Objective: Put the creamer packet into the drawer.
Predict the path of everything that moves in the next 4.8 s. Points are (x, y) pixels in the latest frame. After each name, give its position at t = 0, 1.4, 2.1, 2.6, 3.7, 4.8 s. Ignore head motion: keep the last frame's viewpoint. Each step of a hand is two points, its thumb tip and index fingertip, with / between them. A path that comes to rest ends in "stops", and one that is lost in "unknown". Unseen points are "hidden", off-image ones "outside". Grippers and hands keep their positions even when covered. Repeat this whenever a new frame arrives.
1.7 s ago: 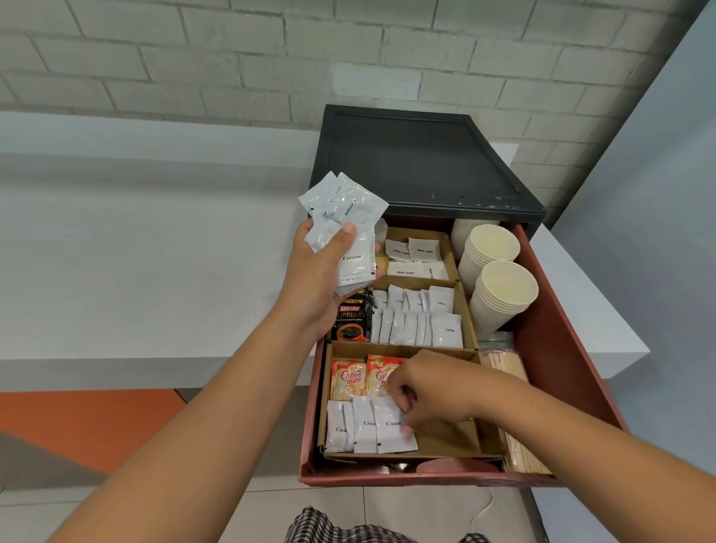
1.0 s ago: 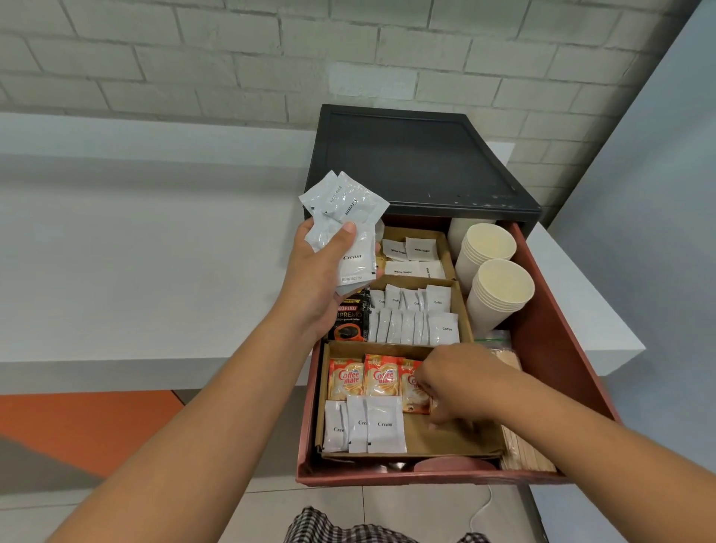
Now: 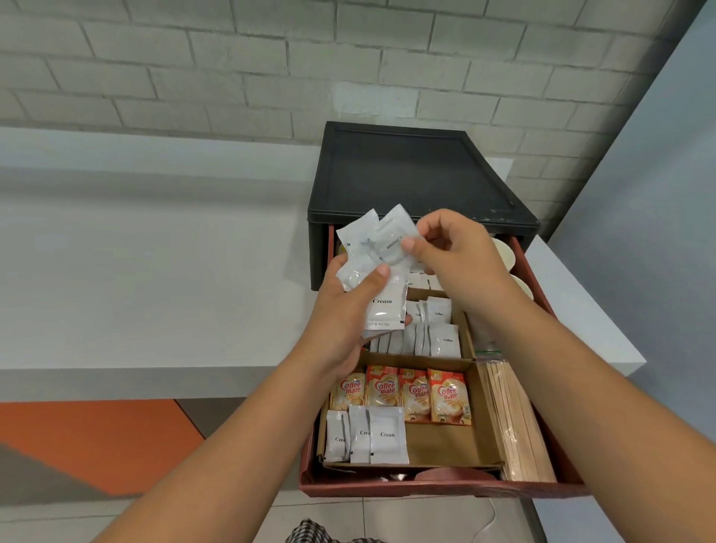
bunch of white creamer packets: (371, 272) (348, 251) stops
white creamer packet: (394, 232) (414, 361) (400, 437) (405, 436) (392, 436) (390, 421)
white creamer packet: (385, 302) (361, 279) stops
left hand: (387, 267)/(374, 249) (360, 250)/(345, 235) stops
right hand: (404, 234)/(409, 234) (415, 352)/(408, 328) (402, 414)/(400, 409) (394, 429)/(390, 400) (374, 425)/(373, 404) (393, 395)/(392, 396)

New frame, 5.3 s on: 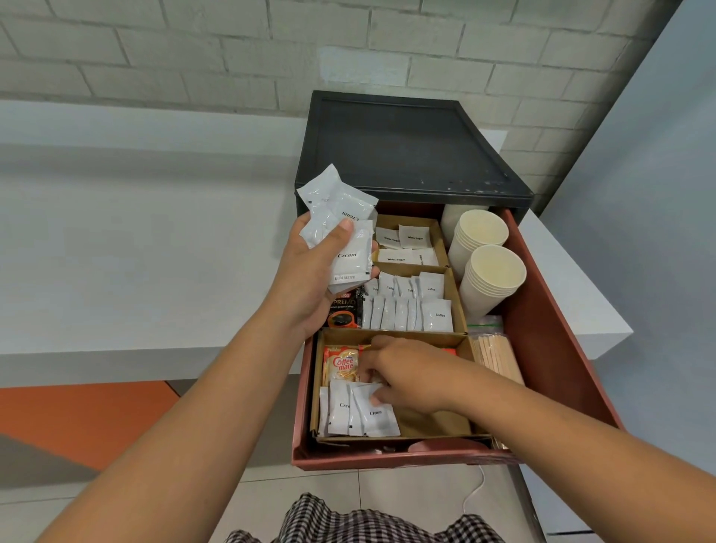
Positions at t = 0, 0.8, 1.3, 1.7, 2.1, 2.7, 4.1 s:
bunch of white creamer packets: (339, 225) (339, 225) (339, 225) (340, 225) (355, 222) (390, 246) (390, 252)
white creamer packet: (352, 254) (351, 254) (352, 254) (352, 255) (372, 255) (441, 262) (444, 268)
left hand: (350, 223)/(336, 204) (349, 223)/(337, 205) (349, 223)/(336, 204) (351, 223)/(335, 204) (368, 222)/(351, 200) (384, 240)/(390, 222) (403, 260)/(387, 235)
right hand: (368, 397)/(360, 376) (367, 389)/(362, 377) (372, 378)/(373, 382) (373, 384)/(371, 372) (420, 242)/(416, 257) (423, 271)/(431, 236) (424, 275)/(435, 217)

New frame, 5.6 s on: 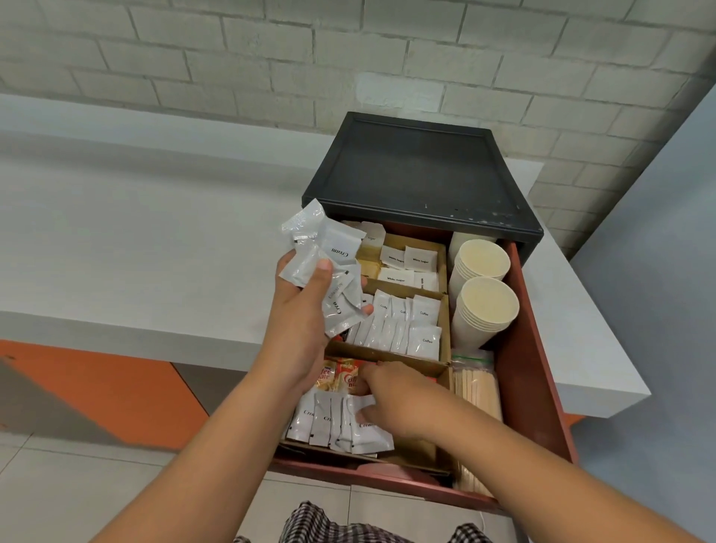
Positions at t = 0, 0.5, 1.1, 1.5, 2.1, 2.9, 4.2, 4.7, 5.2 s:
bunch of white creamer packets: (329, 263) (328, 263) (333, 265) (341, 275) (336, 272) (358, 284) (372, 269) (364, 265) (342, 256)
left hand: (324, 261)/(316, 241) (325, 261)/(317, 240) (332, 262)/(327, 243) (339, 271)/(337, 251) (334, 269)/(333, 246) (366, 283)/(363, 256) (342, 255)/(387, 256) (337, 256)/(394, 262) (345, 272)/(375, 261)
right hand: (356, 411)/(360, 384) (360, 415)/(353, 379) (349, 411)/(348, 381) (405, 291)/(394, 293) (366, 395)/(346, 390) (376, 260)/(389, 249) (362, 302)/(371, 297) (360, 299)/(361, 263) (353, 288)/(340, 257)

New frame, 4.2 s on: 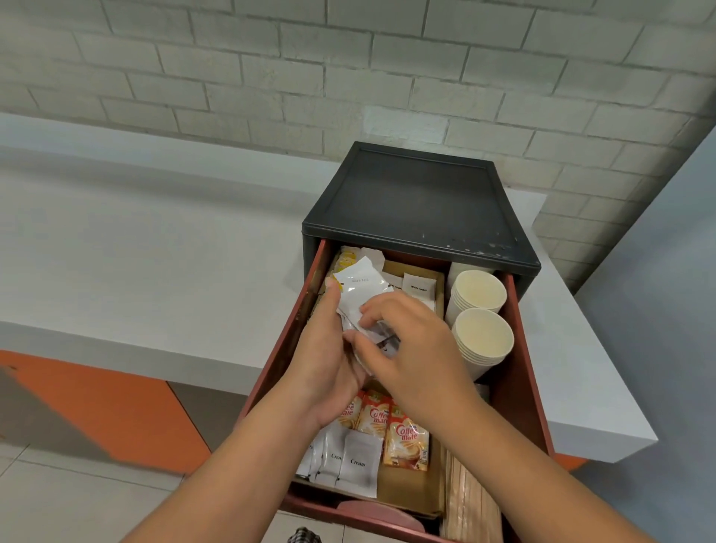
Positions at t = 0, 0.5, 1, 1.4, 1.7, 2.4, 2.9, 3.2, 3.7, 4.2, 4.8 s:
bunch of white creamer packets: (362, 298) (354, 293) (333, 284) (332, 287) (342, 295) (339, 310) (339, 312) (339, 313) (340, 313) (336, 310) (336, 307)
white creamer packet: hidden hidden hidden (301, 266) (310, 266) (351, 426) (355, 442) (349, 435) (350, 451) (332, 444) (332, 444)
white creamer packet: hidden hidden hidden hidden hidden (374, 359) (374, 359) (374, 359) (374, 359) (375, 360) (389, 468)
left hand: (333, 283)/(379, 285) (328, 283)/(386, 291) (336, 299)/(366, 289) (346, 334)/(356, 265) (352, 338)/(361, 272) (342, 340)/(348, 279) (339, 341)/(347, 283) (339, 339)/(344, 280) (340, 341)/(343, 280) (335, 337)/(332, 272) (333, 337)/(338, 275)
right hand: (350, 331)/(359, 326) (348, 327)/(350, 292) (342, 316)/(331, 285) (363, 298)/(333, 283) (360, 301)/(367, 272) (378, 445)/(376, 423) (383, 444)/(381, 420) (380, 438)/(373, 424) (378, 458)/(384, 439) (380, 351)/(377, 321) (405, 437)/(392, 443)

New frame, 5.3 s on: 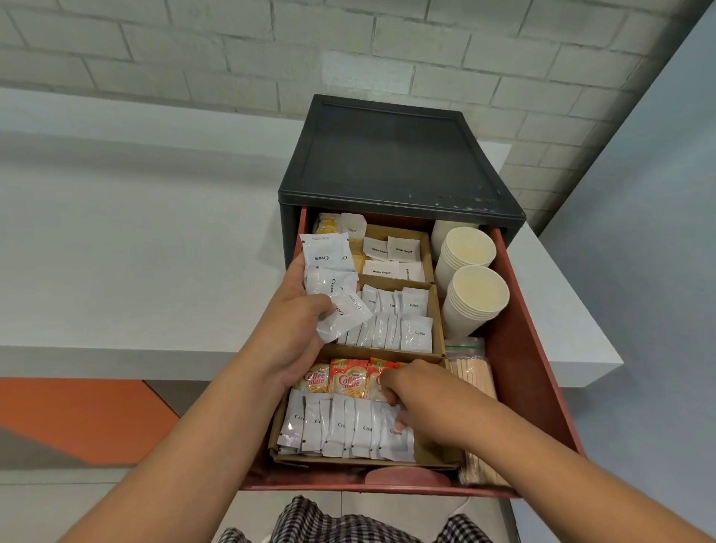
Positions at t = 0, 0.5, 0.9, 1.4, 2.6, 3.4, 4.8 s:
bunch of white creamer packets: (333, 281) (338, 285) (351, 290) (352, 294) (353, 286) (352, 286) (345, 279)
white creamer packet: (397, 434) (406, 446) stops
white creamer packet: hidden hidden hidden hidden (378, 263) (394, 260) (366, 314)
left hand: (335, 312)/(331, 246) (343, 312)/(341, 250) (354, 317)/(355, 251) (356, 323)/(359, 257) (358, 315)/(365, 251) (359, 309)/(360, 247) (345, 301)/(344, 243)
right hand: (398, 416)/(394, 400) (397, 371)/(398, 359) (357, 278)/(362, 275) (372, 269)/(366, 275) (386, 252)/(387, 253) (400, 254)/(401, 243) (360, 346)/(348, 296)

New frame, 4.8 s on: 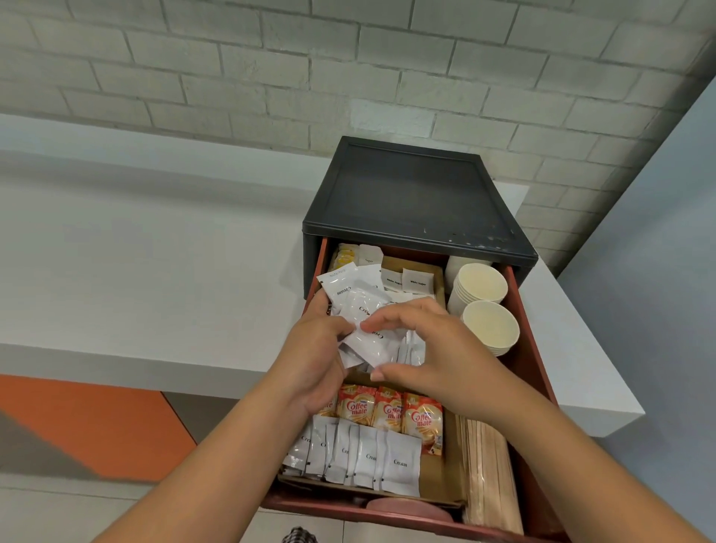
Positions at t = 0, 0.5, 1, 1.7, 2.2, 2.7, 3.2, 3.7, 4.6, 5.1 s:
bunch of white creamer packets: (358, 306) (359, 296) (356, 289) (336, 280) (339, 284) (339, 284) (343, 287) (367, 305) (377, 302) (377, 297)
white creamer packet: (375, 339) (366, 344) (388, 324) (406, 370) (417, 460) (421, 466) stops
left hand: (357, 327)/(359, 272) (360, 303)/(365, 276) (362, 303)/(358, 269) (336, 293)/(332, 260) (339, 298)/(333, 265) (341, 297)/(333, 266) (344, 298)/(337, 266) (367, 313)/(370, 279) (381, 305)/(386, 275) (378, 303)/(392, 277)
right hand: (368, 371)/(360, 322) (377, 351)/(365, 337) (396, 318)/(396, 295) (399, 367)/(391, 341) (413, 437)/(394, 426) (423, 440)/(416, 440) (415, 422)/(414, 411) (376, 303)/(387, 299) (398, 318)/(393, 310) (392, 317)/(380, 309)

